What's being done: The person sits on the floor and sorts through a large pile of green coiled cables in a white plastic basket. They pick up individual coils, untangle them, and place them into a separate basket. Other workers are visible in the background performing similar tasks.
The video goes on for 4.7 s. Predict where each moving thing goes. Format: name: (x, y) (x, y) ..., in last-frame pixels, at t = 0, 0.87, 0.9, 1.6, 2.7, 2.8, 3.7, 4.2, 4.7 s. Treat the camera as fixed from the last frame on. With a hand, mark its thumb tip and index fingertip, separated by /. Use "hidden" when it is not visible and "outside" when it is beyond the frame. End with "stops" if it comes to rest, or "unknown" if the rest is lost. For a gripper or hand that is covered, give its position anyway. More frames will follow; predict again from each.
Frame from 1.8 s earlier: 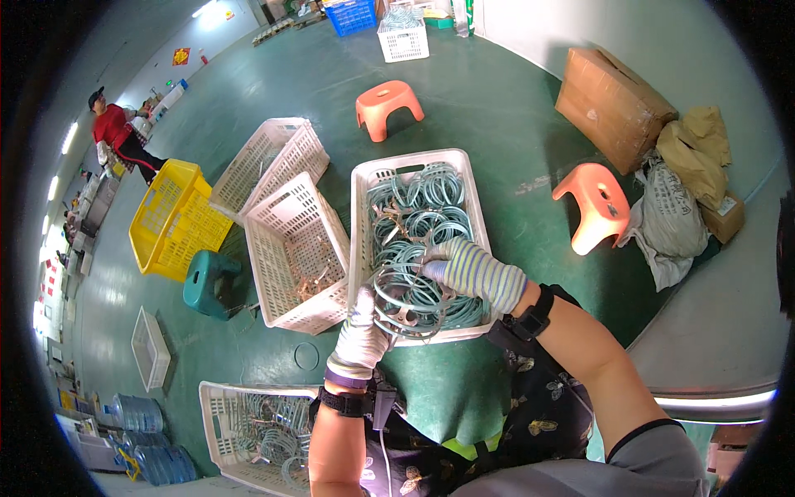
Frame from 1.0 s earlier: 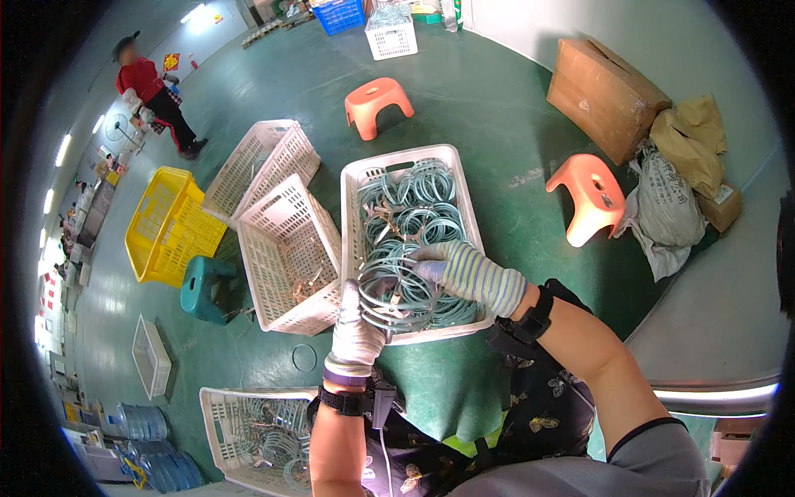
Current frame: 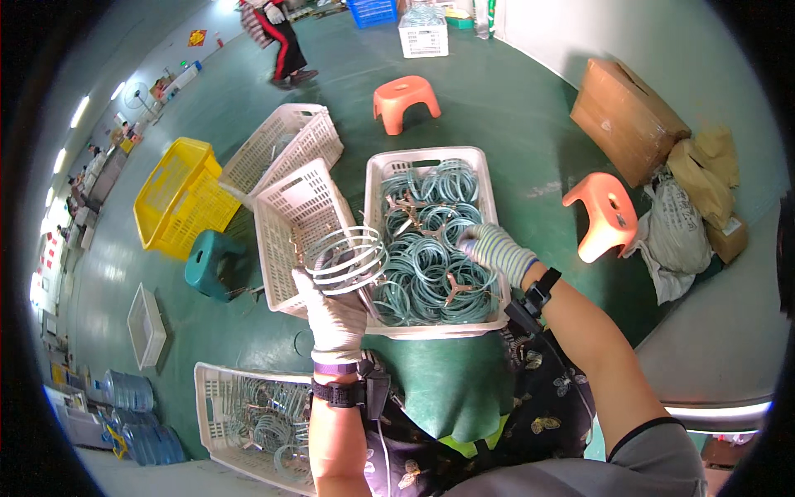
metal prong rack with rings: (347, 261) (331, 264) (332, 265) (398, 281) (397, 283) (398, 285) (398, 277) (337, 261) (325, 265)
teal ring: hidden (409, 233) (416, 215) (411, 256) (408, 256) (408, 257) (402, 262) hidden hidden
left hand: (291, 272)/(332, 245) (276, 277)/(314, 248) (281, 276)/(315, 250) (378, 278)/(366, 252) (378, 283)/(370, 257) (379, 285)/(375, 260) (388, 279)/(372, 257) (288, 279)/(306, 259) (281, 278)/(302, 256)
right hand: (456, 249)/(455, 248) (418, 229)/(410, 228) (420, 224)/(412, 223) (433, 251)/(426, 247) (425, 260)/(420, 255) (422, 255)/(418, 248) (414, 290)/(414, 279) (411, 289)/(409, 284) (412, 300)/(410, 295)

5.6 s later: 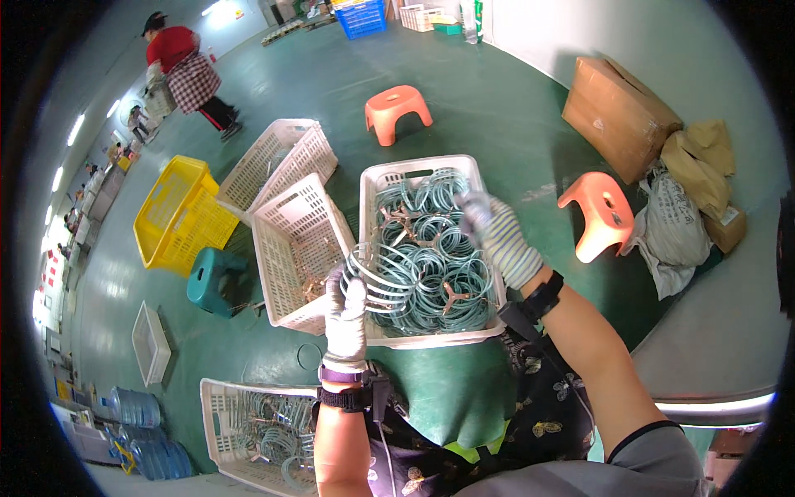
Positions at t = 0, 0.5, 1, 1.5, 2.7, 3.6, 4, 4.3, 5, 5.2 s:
metal prong rack with rings: (378, 278) (402, 285) (399, 280) (406, 279) (405, 275) (231, 443) (252, 439) (251, 423) hidden hidden
teal ring: (450, 199) (414, 256) (405, 261) (412, 260) hidden hidden hidden hidden hidden hidden
left hand: (354, 283)/(346, 265) (377, 289)/(366, 265) (360, 282)/(371, 263) (367, 281)/(375, 263) (365, 280)/(374, 261) (212, 462)/(221, 444) (240, 457)/(253, 445) (247, 429)/(260, 426) (336, 360)/(333, 364) (327, 357)/(324, 357)
right hand: (464, 213)/(452, 206) (438, 249)/(427, 248) (432, 252)/(427, 258) (445, 256)/(433, 249) (457, 235)/(448, 240) (404, 300)/(401, 301) (408, 305)/(406, 303) (411, 308)/(407, 304) (445, 326)/(439, 308) (441, 329)/(434, 310)

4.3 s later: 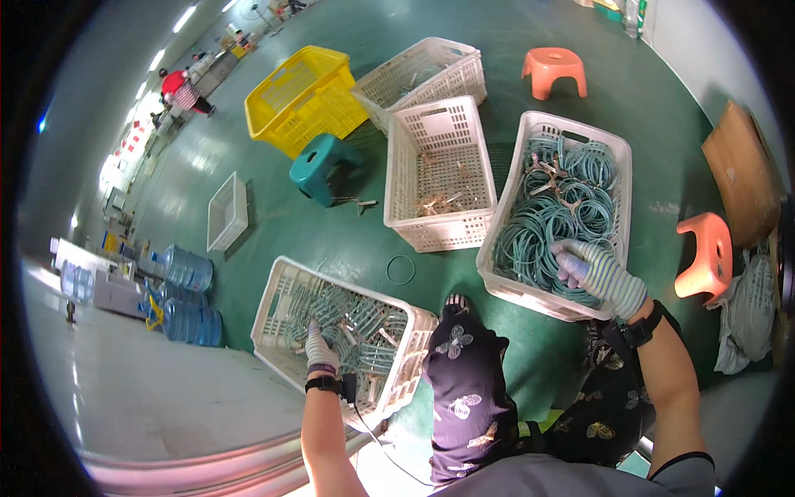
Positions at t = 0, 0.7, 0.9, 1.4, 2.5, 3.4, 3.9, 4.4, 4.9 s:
metal prong rack with rings: hidden hidden hidden hidden hidden (555, 225) (582, 252) (542, 238) (571, 259)
teal ring: hidden hidden hidden hidden (666, 193) (651, 213) (613, 208) (638, 204) (584, 223)
left hand: (310, 318)/(323, 319) (425, 281)/(420, 285) (417, 275)/(414, 274) (471, 280)/(469, 282) (553, 271)/(547, 243) (561, 205)/(558, 196) (578, 241)/(586, 216) (535, 232)/(530, 197) (572, 259)/(567, 212)
right hand: (562, 256)/(554, 252) (585, 288)/(581, 268) (579, 289)/(575, 269) (590, 266)/(590, 247) (684, 210)/(677, 201) (654, 211)/(642, 207) (590, 224)/(577, 218) (621, 202)/(609, 200) (594, 214)/(585, 211)

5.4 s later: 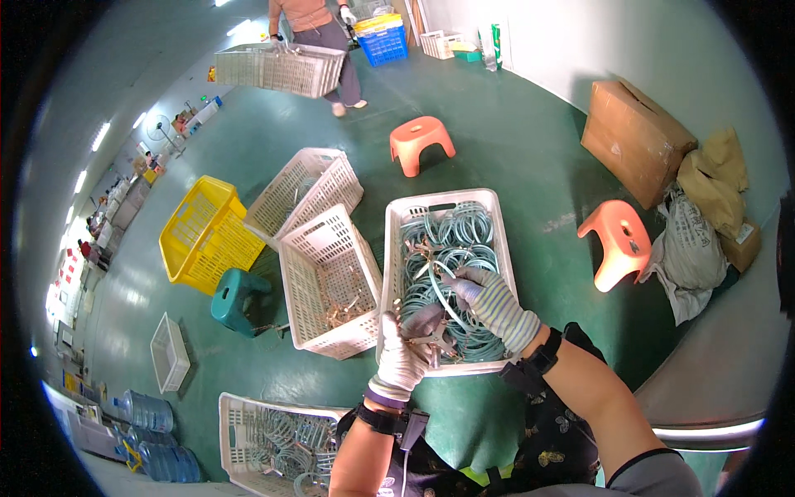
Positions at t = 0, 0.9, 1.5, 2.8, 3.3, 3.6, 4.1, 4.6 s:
metal prong rack with rings: (432, 339) (426, 341) (436, 336) (436, 327) (428, 326) (423, 327) (396, 327) (415, 339)
teal ring: (452, 296) (442, 311) (444, 309) (441, 321) (434, 319) (428, 320) (397, 319) (413, 330)
left hand: (382, 313)/(439, 306) (413, 315)/(410, 295) (435, 332)/(416, 290) (418, 324)/(413, 292) (412, 316)/(406, 292) (401, 322)/(398, 295) (372, 321)/(373, 299) (377, 321)/(408, 308)
right hand: (452, 282)/(445, 287) (458, 303)/(455, 298) (463, 297)/(458, 297) (450, 304)/(441, 317) (450, 317)/(438, 328) (445, 317)/(437, 329) (483, 324)/(485, 320) (445, 322)/(439, 317)

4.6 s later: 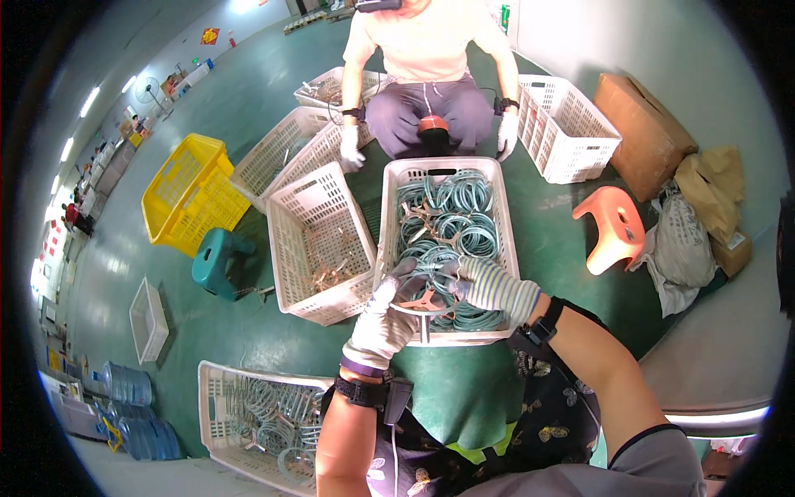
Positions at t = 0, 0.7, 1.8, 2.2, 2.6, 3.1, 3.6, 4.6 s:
metal prong rack with rings: (424, 301) (468, 295) (455, 290) (455, 295) (446, 307) (443, 301) (434, 288) (417, 283)
teal ring: (422, 291) (471, 287) hidden hidden hidden hidden hidden hidden
teal ring: hidden hidden (475, 247) (471, 247) (459, 276) (449, 285) (442, 272) hidden
left hand: (385, 279)/(416, 267) (434, 281)/(463, 249) (430, 262)/(445, 250) (426, 267)/(446, 255) (440, 278)/(429, 257) (426, 283)/(427, 257) (403, 265)/(426, 258) (371, 268)/(402, 257)
right hand: (449, 287)/(442, 282) (511, 212)/(507, 201) (481, 241)/(472, 240) (476, 244)/(469, 245) (476, 268)/(474, 262) (466, 266)/(456, 268) (466, 269)/(461, 272) (472, 243)/(467, 245)

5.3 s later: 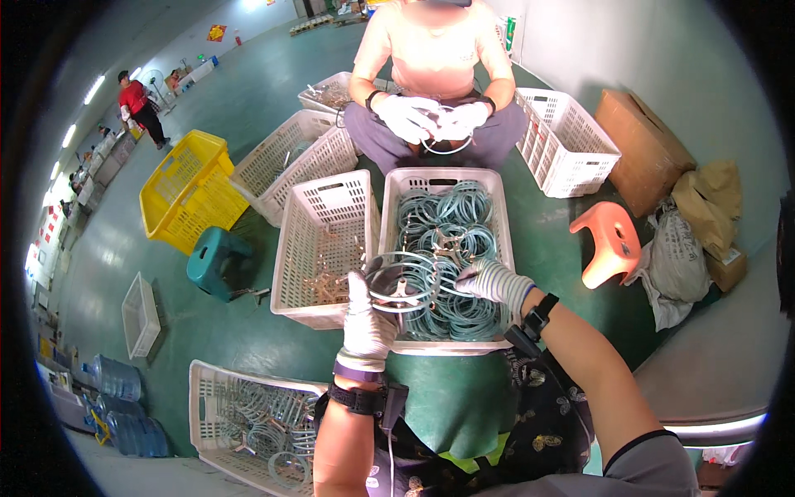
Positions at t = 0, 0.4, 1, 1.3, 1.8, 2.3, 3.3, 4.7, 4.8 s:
metal prong rack with rings: (401, 287) (422, 292) (433, 286) (444, 294) (450, 310) (442, 314) (440, 292) (389, 274) (398, 273)
teal ring: hidden hidden hidden (470, 256) (454, 281) (446, 293) (447, 274) hidden hidden
teal ring: hidden hidden hidden hidden hidden hidden hidden (484, 240) (512, 218)
left hand: (347, 274)/(382, 261) (362, 266)/(421, 266) (383, 265)/(427, 257) (409, 278)/(425, 257) (418, 280)/(441, 271) (421, 295)/(425, 275) (401, 273)/(427, 267) (334, 269)/(369, 254) (348, 267)/(379, 254)
right hand: (454, 289)/(455, 286) (458, 293)/(451, 290) (512, 233)/(507, 223) (489, 243)/(480, 233) (472, 259)/(464, 257) (459, 271)/(455, 270) (470, 271)/(459, 265) (488, 232)/(483, 226) (495, 235)/(486, 227)

